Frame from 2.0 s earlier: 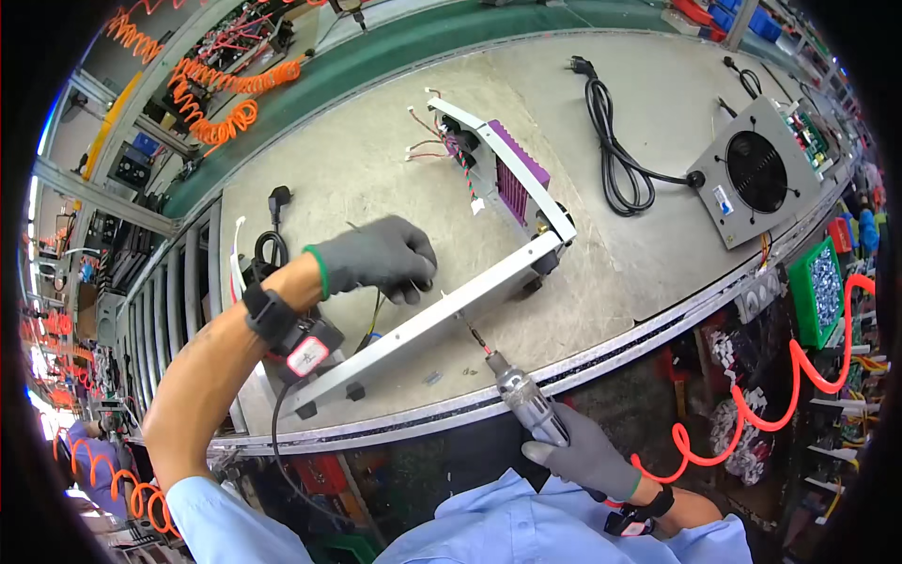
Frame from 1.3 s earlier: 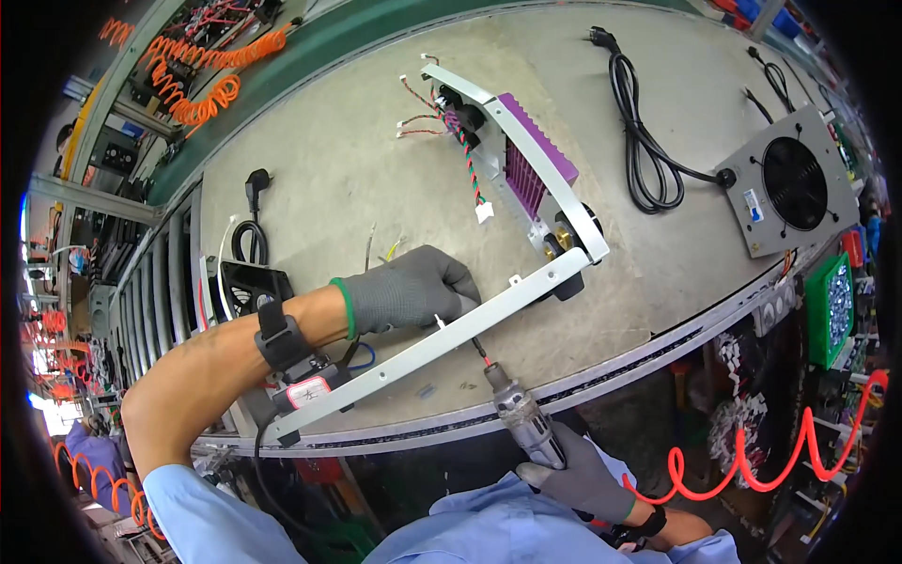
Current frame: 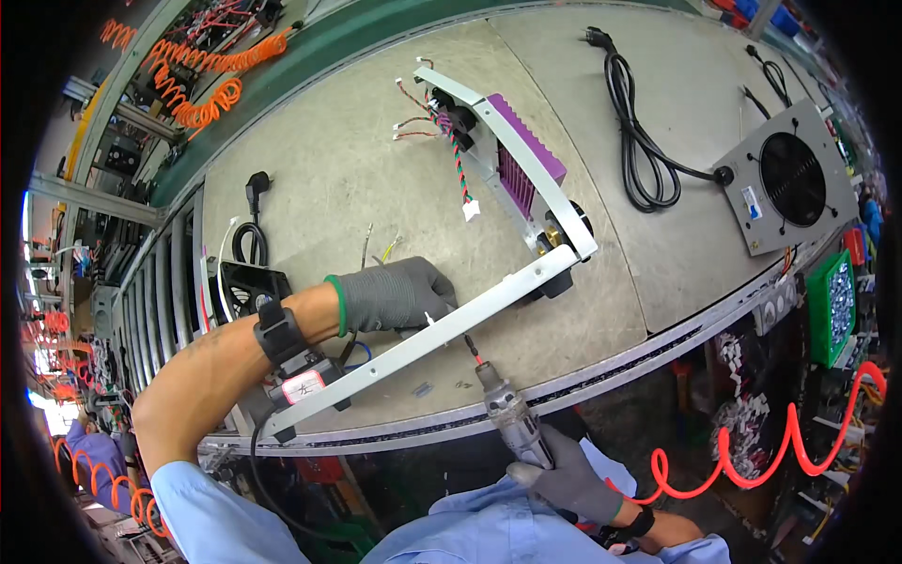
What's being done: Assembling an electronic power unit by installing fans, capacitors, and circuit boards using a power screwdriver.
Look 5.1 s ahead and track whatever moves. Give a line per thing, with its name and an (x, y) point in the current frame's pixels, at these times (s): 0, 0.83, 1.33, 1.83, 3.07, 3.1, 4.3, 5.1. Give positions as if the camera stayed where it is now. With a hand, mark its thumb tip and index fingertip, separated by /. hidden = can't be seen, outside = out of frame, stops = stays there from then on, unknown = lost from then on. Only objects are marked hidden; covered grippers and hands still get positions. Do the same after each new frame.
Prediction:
gray metal chassis with fan and purple panel: (430, 340) (430, 341) (428, 333) (419, 313) (420, 312) (420, 312) (435, 341) (425, 346)
silver pneumatic screwdriver: (516, 422) (517, 417) (520, 412) (514, 402) (521, 395) (521, 395) (531, 417) (529, 421)
left hand: (452, 317)/(448, 317) (457, 316)/(449, 319) (449, 316)/(453, 317) (448, 293)/(448, 286) (450, 301)/(459, 291) (450, 301)/(458, 292) (465, 321)/(468, 314) (456, 313)/(457, 321)
right hand: (509, 469)/(514, 441) (511, 465)/(516, 439) (512, 454)/(524, 430) (509, 445)/(518, 432) (515, 445)/(524, 425) (515, 445)/(524, 425) (528, 460)/(545, 444) (527, 446)/(533, 442)

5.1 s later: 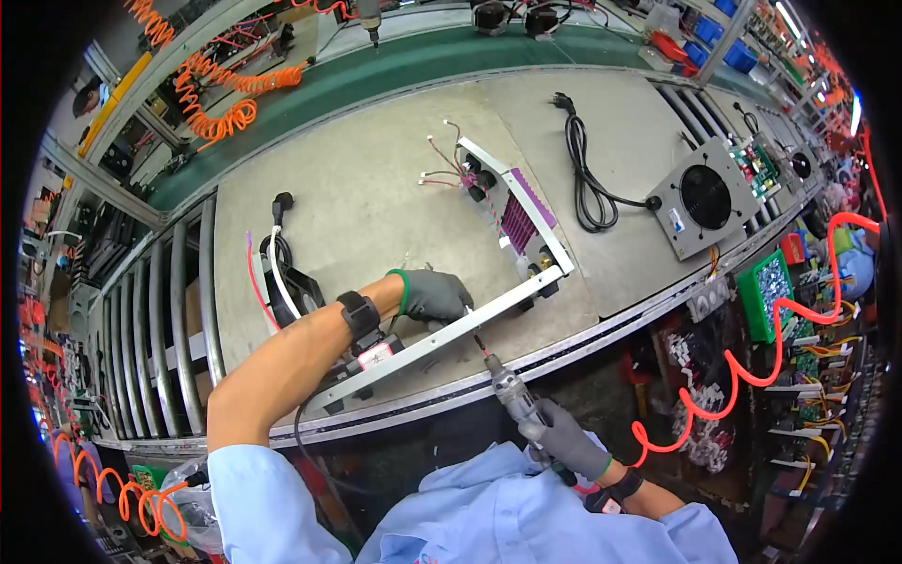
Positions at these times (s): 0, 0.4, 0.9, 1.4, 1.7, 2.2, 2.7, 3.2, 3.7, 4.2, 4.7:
gray metal chassis with fan and purple panel: (443, 340) (443, 337) (444, 336) (440, 313) (440, 313) (440, 313) (440, 313) (440, 313) (440, 313) (440, 313) (433, 315)
silver pneumatic screwdriver: (520, 405) (518, 405) (518, 400) (515, 381) (528, 394) (530, 407) (504, 435) (506, 425) (479, 421) (465, 415) (462, 418)
left hand: (460, 319)/(458, 327) (463, 318)/(453, 327) (463, 320)/(461, 322) (465, 249)/(449, 257) (465, 346)/(468, 335) (453, 348)/(454, 356) (433, 373)/(440, 380) (433, 365)/(425, 353) (398, 386)/(398, 373) (362, 306)/(364, 311) (380, 311)/(379, 313)
right hand: (522, 423)/(524, 424) (539, 414)/(523, 423) (509, 433)/(520, 423) (509, 420)/(517, 405) (525, 431)/(529, 409) (532, 449)/(535, 420) (513, 477)/(515, 445) (511, 468)/(509, 443) (490, 466)/(487, 436) (474, 460)/(471, 430) (471, 465)/(469, 443)

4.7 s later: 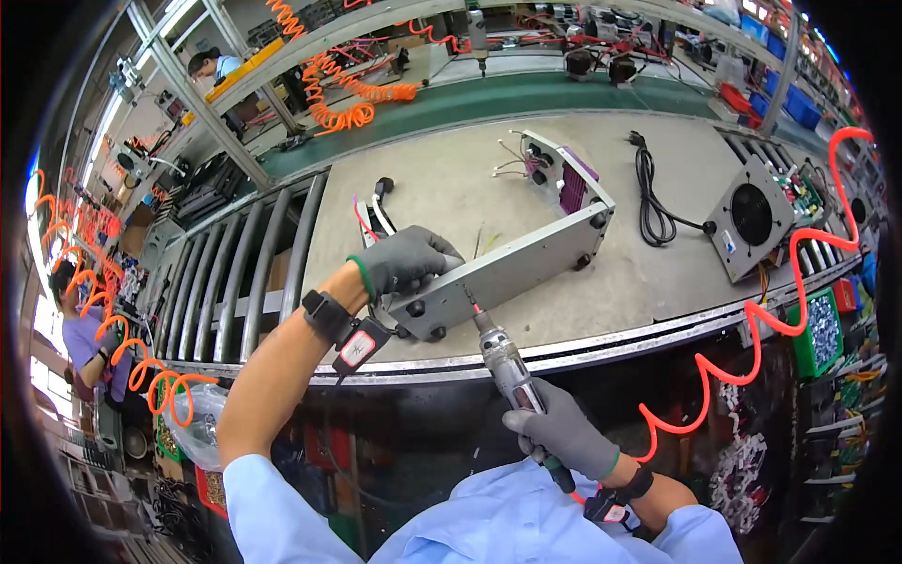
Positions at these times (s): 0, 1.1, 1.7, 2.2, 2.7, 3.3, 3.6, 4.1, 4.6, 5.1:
silver pneumatic screwdriver: (510, 374) (567, 393) (565, 407) (539, 424) (556, 394) (518, 386) (517, 388) (508, 391) stops
left hand: (460, 266)/(458, 273) (504, 301)/(503, 286) (509, 326)/(515, 329) (485, 350)/(484, 360) (496, 336)/(501, 316) (437, 233)/(438, 238) (463, 252)/(454, 260) (462, 299)/(454, 305) (472, 304)/(457, 305) (471, 300)/(457, 302)
right hand: (507, 419)/(510, 406) (557, 427)/(564, 418) (557, 445)/(564, 426) (543, 470)/(543, 454) (547, 428)/(555, 422) (513, 415)/(515, 402) (512, 419)/(515, 406) (503, 422)/(506, 415) stops

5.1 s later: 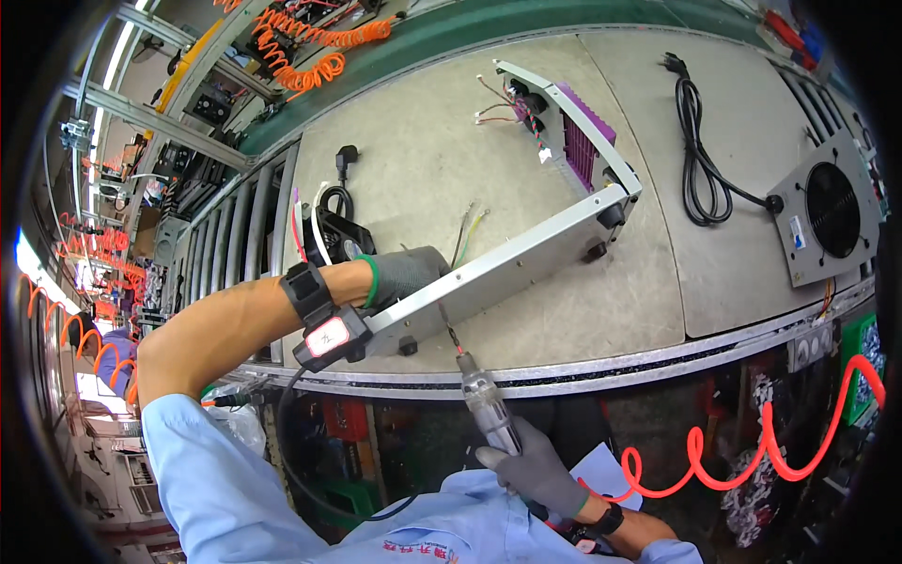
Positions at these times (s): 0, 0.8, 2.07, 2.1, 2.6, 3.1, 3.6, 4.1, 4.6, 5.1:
gray metal chassis with fan and purple panel: (481, 282) (482, 282) (510, 278) (504, 274) (451, 275) (472, 279) (453, 288) (450, 303) (462, 285) (463, 283)
silver pneumatic screwdriver: (489, 412) (489, 409) (762, 425) (768, 413) (803, 336) hidden hidden hidden hidden hidden
left hand: (450, 299)/(440, 293) (438, 296)/(434, 296) (433, 282)/(416, 263) (432, 277)/(415, 258) (430, 309)/(425, 298) (475, 320)/(464, 299) (399, 364)/(387, 352) (404, 365)/(389, 351) (404, 360)/(396, 347) (409, 363)/(398, 351)
right hand: (477, 452)/(490, 433) (476, 449)/(485, 429) (754, 433)/(764, 428) (767, 419)/(777, 420) (801, 354)/(810, 347) (683, 359)/(697, 337) (456, 304)/(467, 295) (422, 209)/(451, 243) (428, 207)/(436, 198) (440, 209)/(474, 202)

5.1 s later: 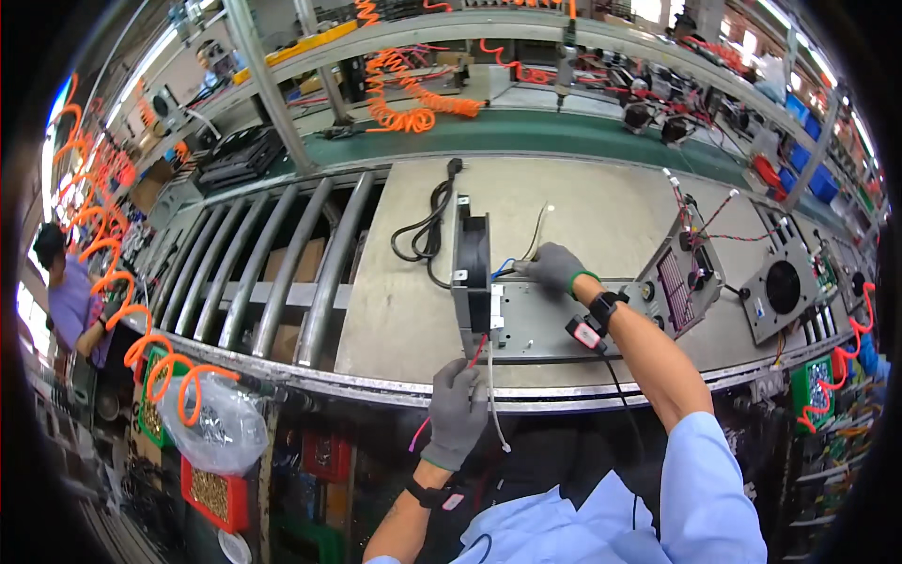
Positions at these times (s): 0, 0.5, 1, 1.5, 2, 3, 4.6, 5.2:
green circuit board with blue capacitors: hidden hidden hidden hidden hidden hidden (366, 386) (463, 478)
small blue and silver component: hidden hidden hidden hidden hidden hidden (401, 484) outside
left hand: (481, 384)/(474, 371) (470, 383)/(448, 369) (320, 495)/(299, 491) unknown
right hand: (516, 268)/(536, 271) (549, 294)/(553, 276) (538, 368)/(534, 336) (537, 355)/(532, 323) (531, 357)/(525, 327) (531, 373)/(527, 342) (371, 397)/(337, 377) (455, 424)/(425, 442)

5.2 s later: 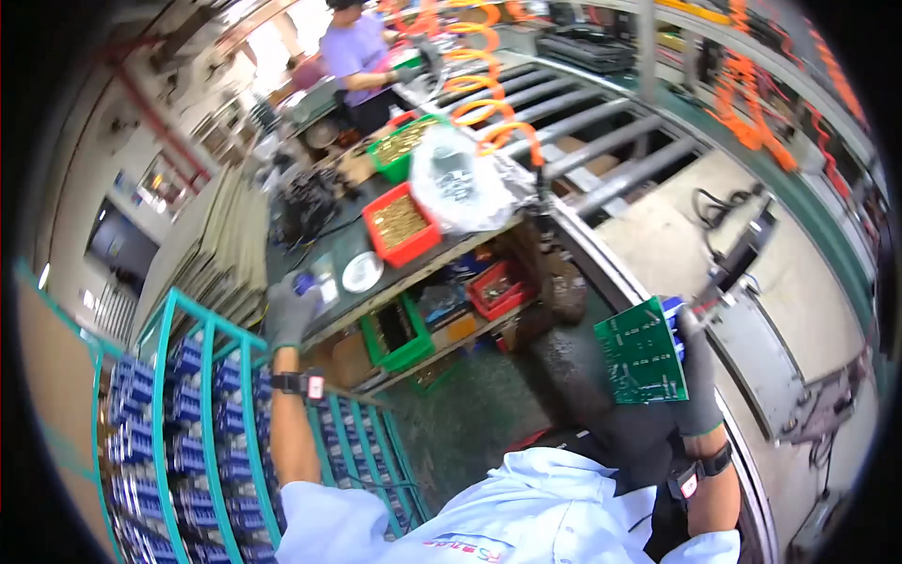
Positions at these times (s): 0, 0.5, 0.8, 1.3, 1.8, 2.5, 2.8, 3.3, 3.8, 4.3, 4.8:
green circuit board with blue capacitors: (644, 352) (738, 398) (769, 435) (775, 351) (753, 342) (755, 346) (754, 348) (753, 350) (762, 343) stops
small blue and silver component: (313, 283) (340, 307) (340, 307) (340, 307) hidden hidden hidden hidden hidden hidden hidden
left hand: (310, 290)/(296, 274) (505, 300)/(508, 283) (699, 335)/(699, 299) (696, 349)/(705, 334) (704, 351)/(711, 342) (704, 355)/(707, 349) (700, 358)/(701, 353) (701, 357)/(701, 354) (731, 337)/(731, 339) (755, 369)/(767, 367) (732, 343)/(734, 342)
right hand: (685, 305)/(648, 304) (754, 418)/(763, 383) (805, 426)/(793, 397) (765, 337)/(791, 330) (743, 328)/(769, 321) (746, 330)/(770, 323) (745, 336)/(768, 328) (746, 332)/(769, 324) (656, 391)/(679, 384) (646, 383)/(622, 402) (757, 344)/(737, 357)

